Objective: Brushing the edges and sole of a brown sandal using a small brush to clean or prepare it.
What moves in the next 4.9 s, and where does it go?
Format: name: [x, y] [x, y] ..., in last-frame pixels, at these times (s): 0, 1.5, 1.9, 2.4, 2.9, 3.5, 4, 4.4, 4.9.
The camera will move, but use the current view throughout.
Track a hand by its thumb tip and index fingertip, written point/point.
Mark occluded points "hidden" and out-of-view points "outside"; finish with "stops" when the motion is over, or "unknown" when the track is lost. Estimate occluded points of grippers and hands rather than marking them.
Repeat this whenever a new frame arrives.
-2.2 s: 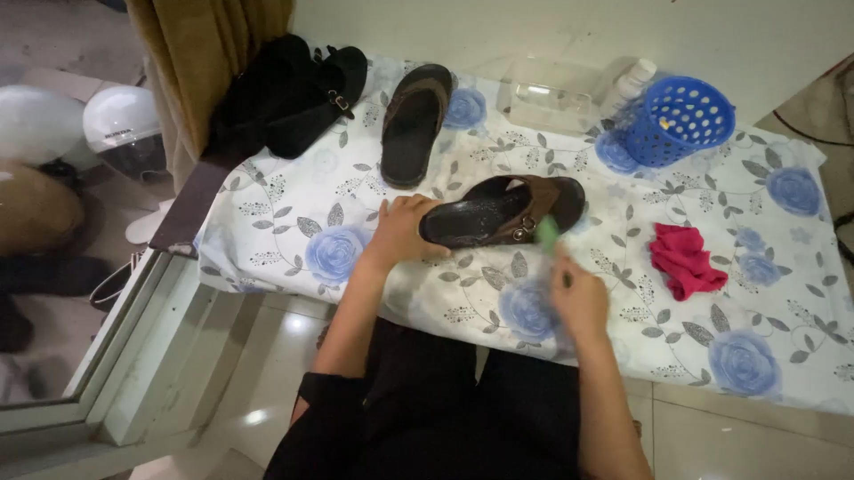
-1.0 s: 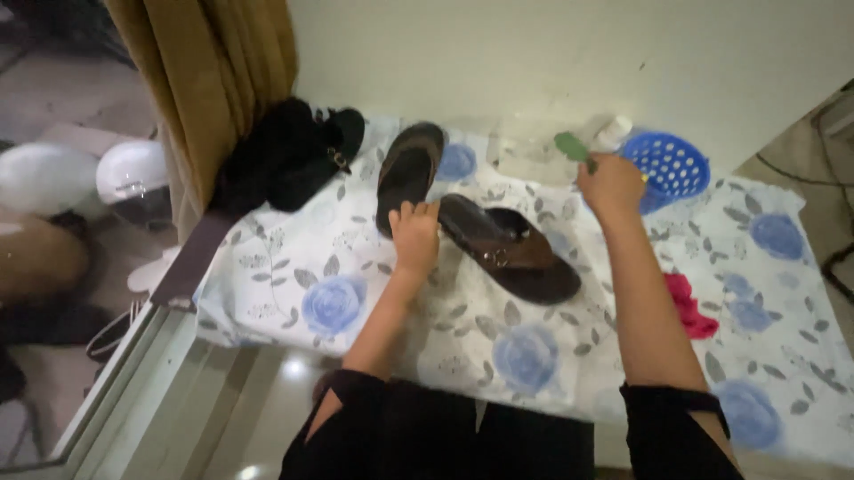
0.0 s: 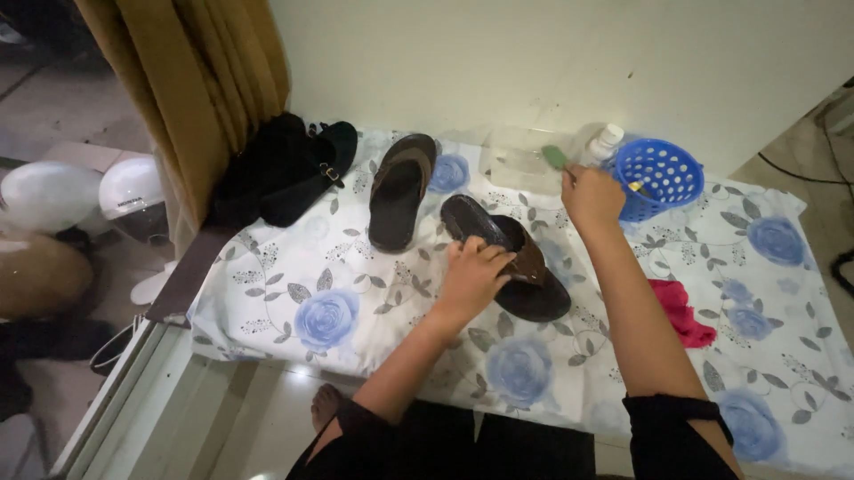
brown thong sandal: [512, 257] [499, 264] stops
small green brush: [555, 159] [514, 315] [511, 322] [506, 319] [507, 323] [492, 301] [491, 299] [502, 313] [504, 315]
left hand: [509, 277]/[509, 256] [454, 237]/[459, 240] stops
right hand: [564, 177]/[568, 173] [522, 349]/[519, 335] [524, 361]/[520, 350] [517, 358]/[512, 338] [519, 365]/[515, 343] [497, 333]/[494, 310] [497, 329]/[494, 308] [508, 352]/[504, 331] [514, 355]/[511, 332]

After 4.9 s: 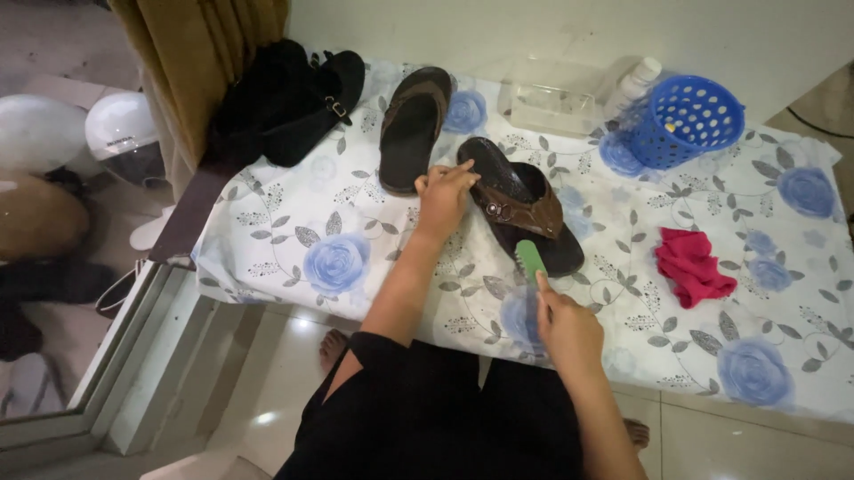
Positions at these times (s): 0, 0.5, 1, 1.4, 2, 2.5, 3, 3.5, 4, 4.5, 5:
small green brush: [530, 260] [533, 264] [543, 263] [531, 242] [542, 267] [521, 252] [537, 257] [519, 249] [509, 244] stops
right hand: [539, 301]/[536, 278] [540, 306]/[538, 286] [548, 304]/[547, 279] [528, 273]/[531, 248] [543, 316]/[546, 283] [519, 294]/[520, 267] [536, 303]/[539, 286] [528, 290]/[527, 274] [509, 282]/[509, 254] [501, 274]/[502, 249] [503, 275]/[505, 248]

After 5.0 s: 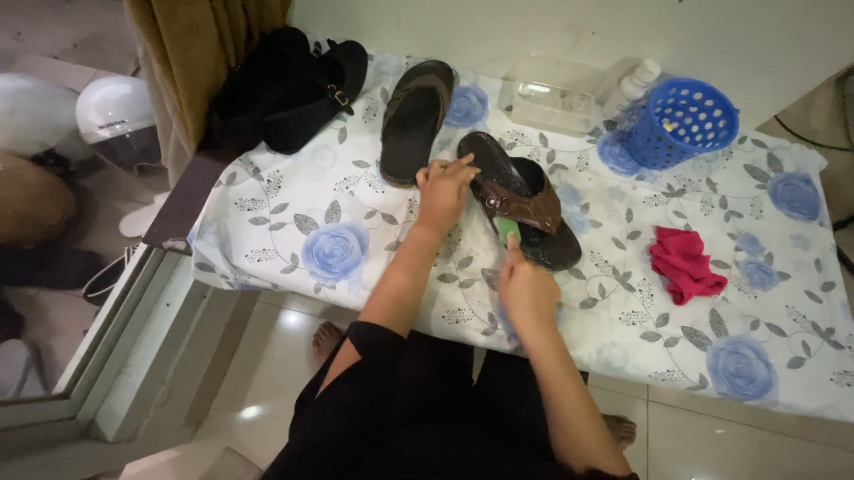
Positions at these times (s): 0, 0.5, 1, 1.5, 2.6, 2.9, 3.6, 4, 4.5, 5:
small green brush: [507, 231] [508, 237] [535, 254] [546, 258] [511, 234] [508, 237] [507, 237] [532, 257] [574, 258] [558, 264]
left hand: [474, 173]/[477, 173] [473, 174]/[477, 174] [473, 174]/[477, 174] [473, 174]/[478, 174] [475, 173]/[480, 174] [474, 175]/[479, 176] [474, 174]/[480, 175] [473, 172]/[479, 173] [535, 230]/[526, 194] [513, 222]/[523, 198]
right hand: [505, 264]/[507, 237] [507, 275]/[507, 244] [529, 296]/[531, 283] [542, 293]/[540, 285] [509, 272]/[512, 240] [504, 282]/[509, 253] [504, 275]/[504, 247] [533, 304]/[533, 272] [568, 291]/[573, 270] [550, 303]/[552, 291]

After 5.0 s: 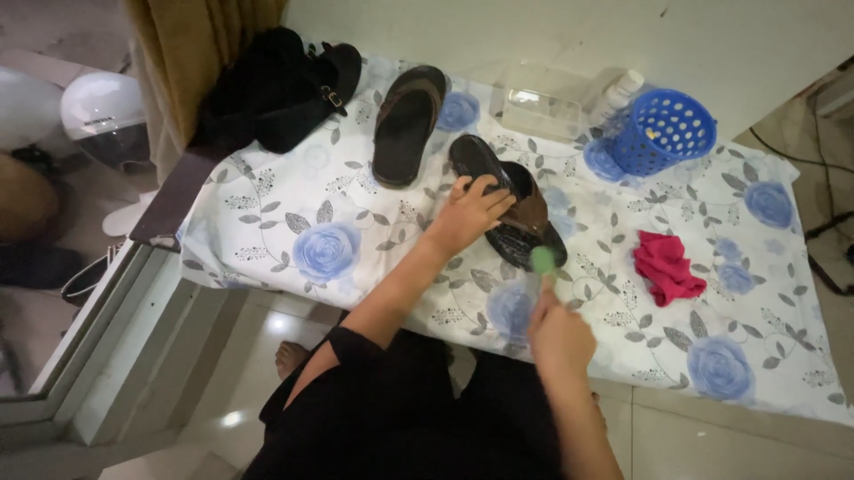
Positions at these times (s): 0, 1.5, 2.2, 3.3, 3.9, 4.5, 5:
brown thong sandal: [511, 204] [495, 195] stops
small green brush: [543, 263] [515, 239] [513, 239] [519, 226] [520, 221] [519, 222] [525, 218]
left hand: [500, 222]/[510, 197] [462, 187]/[463, 175] [465, 196]/[461, 185] stops
right hand: [535, 301]/[538, 289] [516, 273]/[512, 250] [530, 269]/[518, 248] [511, 253]/[515, 227] [512, 238]/[515, 225] [509, 236]/[513, 223] [518, 250]/[524, 225]

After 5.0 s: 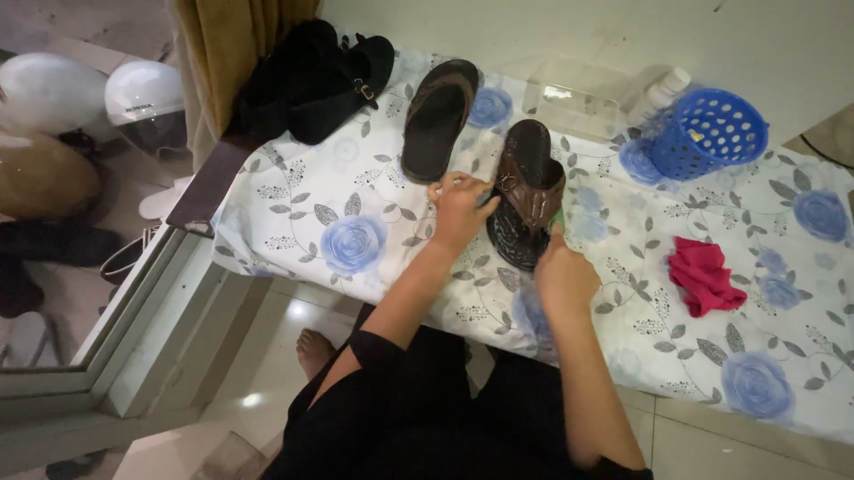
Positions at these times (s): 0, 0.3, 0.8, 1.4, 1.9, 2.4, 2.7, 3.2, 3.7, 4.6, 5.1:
small green brush: [559, 221] [541, 262] [540, 257] [543, 248] [539, 250] [534, 274] [517, 235] [517, 226] [515, 224] [549, 272] [551, 251]
left hand: [497, 196]/[491, 186] [498, 198]/[490, 192] [497, 198]/[490, 194] [497, 201]/[488, 198] stops
right hand: [550, 254]/[557, 228] [538, 313]/[541, 276] [554, 296]/[545, 272] [550, 284]/[543, 259] [548, 288]/[541, 265] [539, 319]/[543, 289] [514, 278]/[519, 244] [512, 260]/[525, 230] [509, 262]/[522, 233] [546, 320]/[550, 285] [540, 293]/[546, 263]

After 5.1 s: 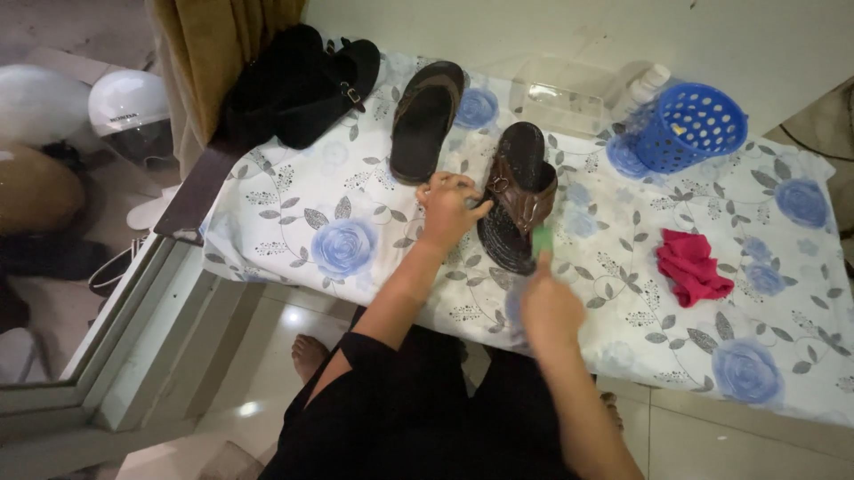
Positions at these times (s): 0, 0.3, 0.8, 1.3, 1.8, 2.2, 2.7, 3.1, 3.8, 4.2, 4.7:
small green brush: [542, 243] [536, 244] [536, 234] [527, 236] [502, 221] [504, 235] [506, 254] [507, 271] [495, 211] [499, 249] [527, 262]
right hand: [532, 285]/[537, 255] [515, 286]/[530, 251] [525, 271]/[528, 238] [528, 248]/[523, 245] [528, 253]/[522, 245] [529, 240]/[537, 244] [533, 249]/[536, 250] [514, 315]/[512, 283] [491, 250]/[500, 217] [509, 294]/[505, 258] [528, 305]/[530, 272]

